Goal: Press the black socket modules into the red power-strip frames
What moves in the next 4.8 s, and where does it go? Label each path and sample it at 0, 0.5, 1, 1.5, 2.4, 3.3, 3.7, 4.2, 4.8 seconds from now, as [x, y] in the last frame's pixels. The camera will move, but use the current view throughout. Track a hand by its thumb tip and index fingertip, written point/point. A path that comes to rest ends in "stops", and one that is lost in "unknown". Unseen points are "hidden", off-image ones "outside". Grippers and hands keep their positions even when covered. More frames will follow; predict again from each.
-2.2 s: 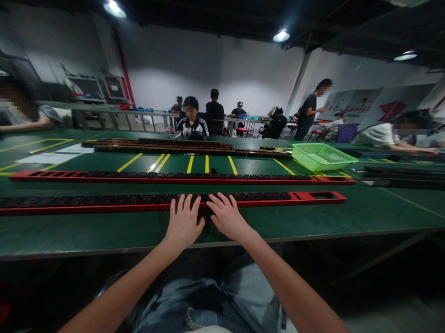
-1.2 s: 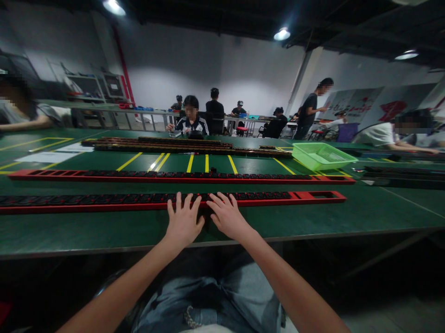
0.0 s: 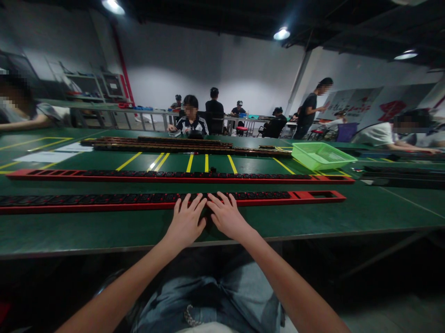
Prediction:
right hand: [213, 214]/[205, 203] [213, 213]/[206, 202] [218, 208]/[218, 194] [218, 209]/[219, 194] [222, 206]/[229, 193] [234, 199]/[245, 195] [238, 199]/[248, 195] [240, 198]/[248, 196] [257, 195]/[263, 197]

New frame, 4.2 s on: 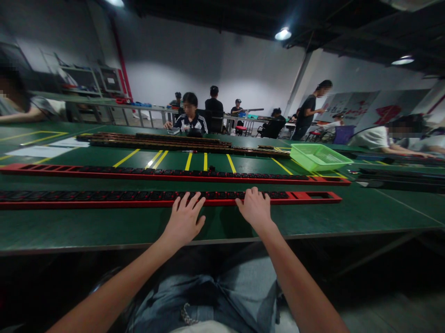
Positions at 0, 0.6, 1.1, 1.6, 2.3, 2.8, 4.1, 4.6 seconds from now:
right hand: [238, 198]/[246, 196] [255, 195]/[260, 196] [276, 201]/[273, 193] [273, 202]/[272, 194] [261, 206]/[256, 194] [252, 203]/[251, 194] [221, 205]/[221, 194] [224, 204]/[225, 192]

